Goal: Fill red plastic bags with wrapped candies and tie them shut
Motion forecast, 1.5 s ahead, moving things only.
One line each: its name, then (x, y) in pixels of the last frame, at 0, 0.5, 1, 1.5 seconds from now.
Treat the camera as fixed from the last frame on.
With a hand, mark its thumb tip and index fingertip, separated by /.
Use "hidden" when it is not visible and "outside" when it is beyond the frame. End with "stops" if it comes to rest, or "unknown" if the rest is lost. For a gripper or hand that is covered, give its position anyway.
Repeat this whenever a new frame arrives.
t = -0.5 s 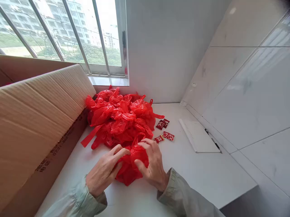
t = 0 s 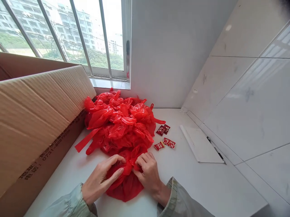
red plastic bag: (126, 178) (123, 167) (129, 172) (133, 171)
left hand: (125, 167)/(126, 165) (91, 156)/(91, 158) (114, 169)/(120, 168) (83, 182)/(89, 186)
right hand: (136, 161)/(138, 168) (152, 159)/(151, 162) (147, 163)/(144, 161) (167, 148)/(160, 143)

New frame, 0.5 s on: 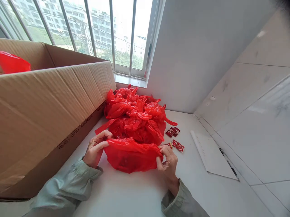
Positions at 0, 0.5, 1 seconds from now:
red plastic bag: (133, 156) (138, 162) (144, 161)
left hand: (108, 140)/(107, 142) (127, 155)/(132, 156) (106, 157)/(107, 163)
right hand: (160, 156)/(159, 158) (155, 158)/(152, 155) (176, 147)/(170, 142)

